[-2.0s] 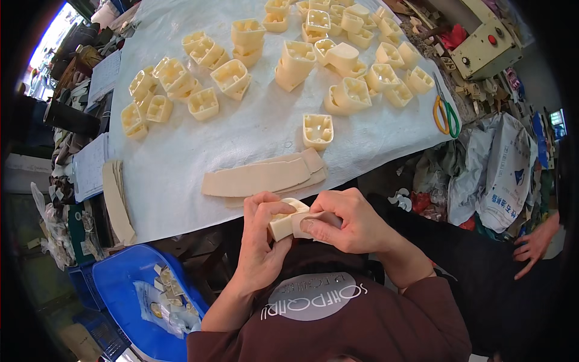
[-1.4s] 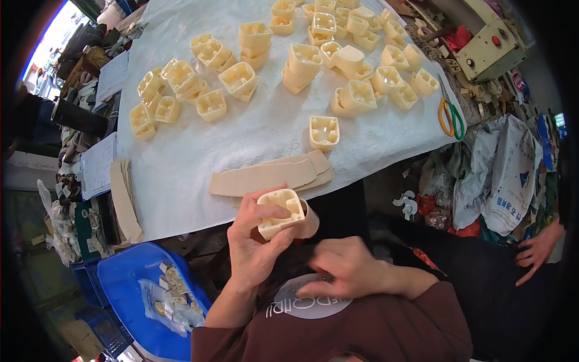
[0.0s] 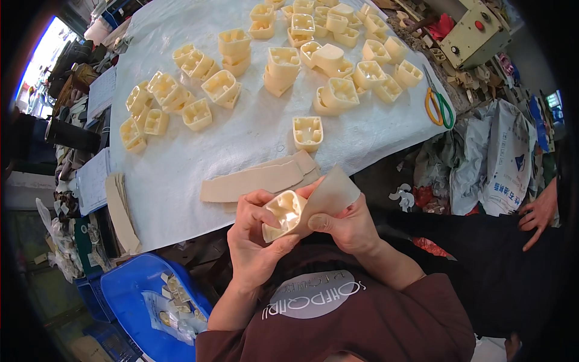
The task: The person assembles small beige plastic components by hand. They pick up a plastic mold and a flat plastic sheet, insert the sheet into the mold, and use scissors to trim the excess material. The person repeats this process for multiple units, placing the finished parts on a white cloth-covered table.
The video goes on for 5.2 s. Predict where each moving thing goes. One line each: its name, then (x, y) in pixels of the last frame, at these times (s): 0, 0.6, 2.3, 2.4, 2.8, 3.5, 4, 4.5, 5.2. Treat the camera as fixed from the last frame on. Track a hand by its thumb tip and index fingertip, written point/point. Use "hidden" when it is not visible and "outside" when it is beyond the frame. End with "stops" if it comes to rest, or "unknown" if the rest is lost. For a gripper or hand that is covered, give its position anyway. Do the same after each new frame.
cream plastic heel-shaped mold: (284, 215) (284, 218) (298, 228) (300, 231) (294, 229) (288, 204) (291, 203) (290, 216) (295, 223)
beige flat sheet strip: (329, 196) (335, 194) (303, 224) (305, 227) (315, 230) hidden hidden hidden hidden
left hand: (303, 247)/(277, 224) (311, 239)/(275, 197) (315, 247)/(294, 211) (316, 250)/(296, 212) (300, 260)/(287, 191) (299, 226)/(269, 175) (254, 220)/(279, 174) (262, 195)/(289, 172) (271, 209)/(285, 172)
right hand: (312, 217)/(304, 197) (314, 211)/(304, 200) (311, 241)/(293, 191) (313, 245)/(288, 194) (317, 241)/(284, 187) (301, 205)/(283, 172) (288, 240)/(289, 175) (289, 249)/(285, 191) (296, 254)/(284, 197)

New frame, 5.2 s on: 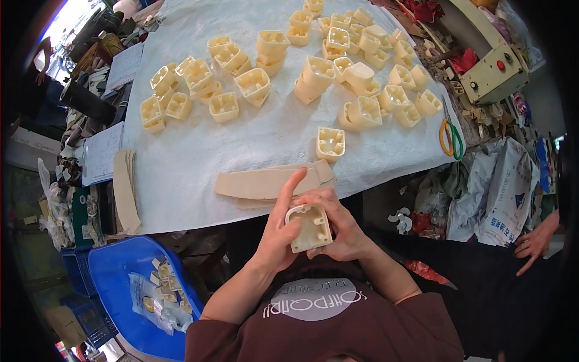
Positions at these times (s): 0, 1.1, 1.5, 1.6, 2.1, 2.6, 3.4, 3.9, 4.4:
cream plastic heel-shaped mold: (309, 227) (326, 233) (306, 221) (302, 217) (278, 208) (287, 208) (304, 189) (316, 204) (315, 221)
beige flat sheet strip: hidden hidden hidden hidden hidden hidden hidden (319, 193) (319, 206)
left hand: (292, 210)/(306, 178) (309, 200)/(315, 168) (295, 198)/(296, 170) (287, 198)/(291, 171) (240, 187)/(288, 157) (248, 186)/(285, 155) (295, 206)/(293, 165) (287, 201)/(302, 178) (319, 232)/(312, 186)
right hand: (303, 258)/(302, 200) (331, 208)/(320, 212) (320, 224)/(309, 188) (316, 226)/(305, 184) (486, 173)/(487, 158) (505, 156)/(513, 143) (309, 213)/(320, 163) (326, 215)/(318, 177) (345, 203)/(324, 190)

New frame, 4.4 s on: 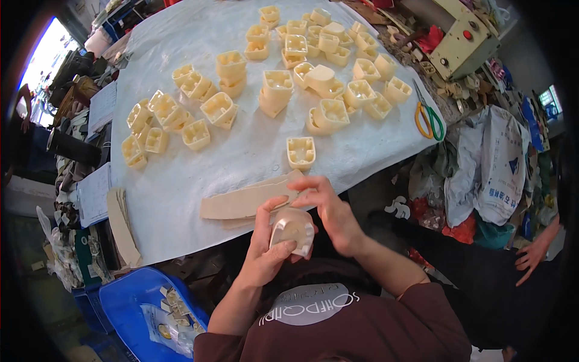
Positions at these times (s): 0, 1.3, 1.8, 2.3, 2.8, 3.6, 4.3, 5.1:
cream plastic heel-shaped mold: (292, 233) (262, 227) (163, 319) hidden hidden hidden hidden hidden
beige flat sheet strip: (293, 217) (261, 216) hidden hidden hidden hidden hidden hidden
cream plastic heel-shaped mold: (300, 152) (300, 152) (300, 152) (300, 152) (300, 152) (297, 143) (222, 134) (259, 236)
beige flat sheet strip: (249, 201) (249, 201) (249, 201) (233, 199) (331, 158) (311, 204) (303, 197) (293, 242)
left hand: (295, 243)/(286, 198) (242, 224)/(253, 208) (163, 313)/(156, 312) (188, 255)/(182, 245) (243, 225)/(242, 209) (309, 155)/(291, 130) (199, 131)/(221, 117) (268, 253)/(264, 229)
right hand: (316, 211)/(295, 201) (299, 229)/(280, 203) (244, 226)/(244, 215) (241, 205)/(238, 202) (351, 141)/(357, 136) (319, 208)/(317, 198) (310, 206)/(312, 199) (282, 246)/(291, 236)

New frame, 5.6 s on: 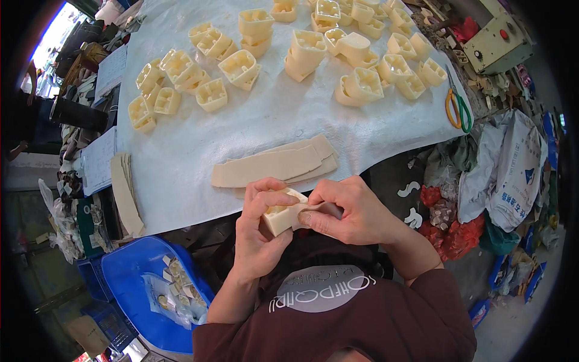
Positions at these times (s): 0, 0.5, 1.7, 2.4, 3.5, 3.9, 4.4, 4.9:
cream plastic heel-shaped mold: (283, 213) (279, 204) (309, 230) (303, 225) (310, 215) (310, 207) (309, 208) (285, 201)
beige flat sheet strip: (318, 212) (315, 212) (353, 191) (355, 189) (345, 191) (338, 206) (323, 220) (292, 214)
left hand: (288, 231)/(293, 202) (297, 228)/(288, 207) (315, 271)/(303, 247) (314, 252)/(302, 219) (327, 250)/(299, 203) (327, 228)/(290, 180) (326, 223)/(308, 181) (294, 223)/(285, 178)
right hand: (304, 222)/(316, 211) (299, 283)/(313, 252) (331, 204)/(314, 192) (327, 203)/(324, 190) (330, 201)/(337, 192) (338, 215)/(342, 202) (328, 221)/(332, 212) (448, 109)/(448, 107)

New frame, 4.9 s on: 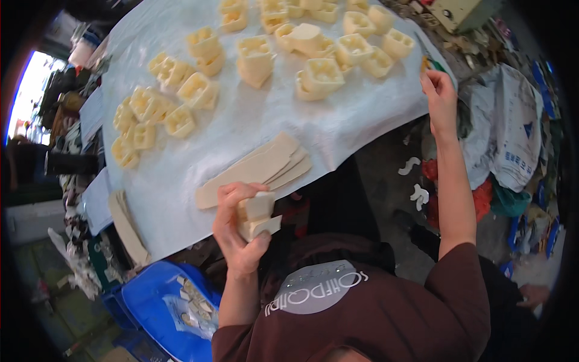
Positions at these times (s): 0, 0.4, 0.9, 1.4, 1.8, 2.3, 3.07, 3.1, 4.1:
cream plastic heel-shaped mold: (256, 214) (256, 214) (257, 215) (264, 216) (266, 215) (267, 214) (272, 219) (273, 219) (293, 229)
beige flat sheet strip: (262, 226) (262, 227) (264, 231) (268, 231) (270, 230) (273, 229) (281, 229) (282, 229) (295, 228)
green and yellow scissors: (431, 63) (430, 65) (383, 186) (313, 240) (314, 235) (318, 234) (434, 66) (432, 66) (424, 69)
left hand: (269, 234)/(252, 192) (269, 236)/(249, 188) (262, 239)/(249, 182) (266, 236)/(263, 185) (269, 236)/(264, 184) (270, 233)/(268, 185) (294, 237)/(273, 196) (295, 237)/(273, 196) (318, 254)/(292, 206)
right hand: (422, 77)/(422, 75) (426, 72)/(434, 67) (382, 198)/(387, 138) (326, 264)/(310, 208) (324, 264)/(310, 212) (326, 265)/(318, 218) (436, 77)/(442, 62) (438, 73)/(442, 60) (304, 243)/(277, 177)

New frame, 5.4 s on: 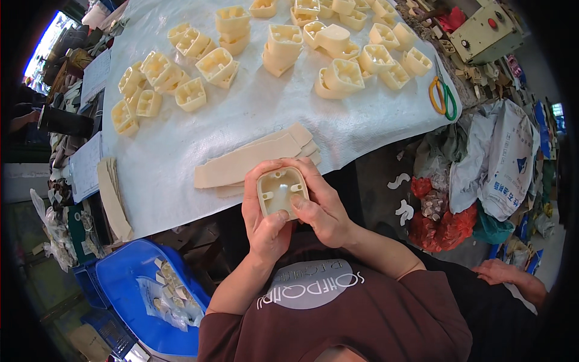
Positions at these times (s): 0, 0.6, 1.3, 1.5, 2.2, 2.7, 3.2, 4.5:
cream plastic heel-shaped mold: (282, 193) (277, 199) (292, 217) (292, 218) (279, 194) (294, 175) (292, 190) (293, 193)
beige flat sheet strip: hidden hidden hidden hidden (268, 199) (291, 159) (291, 179) (288, 181)
left hand: (283, 216)/(275, 160) (265, 198)/(270, 160) (239, 191)/(280, 161) (261, 183)/(274, 159) (223, 183)/(259, 152) (291, 194)/(279, 153) (278, 189)/(280, 161) (293, 197)/(283, 169)
right hand: (294, 205)/(281, 163) (276, 238)/(278, 170) (291, 180)/(284, 191) (288, 193)/(277, 189) (288, 233)/(266, 183) (300, 196)/(299, 151) (307, 194)/(294, 161) (301, 204)/(291, 167)

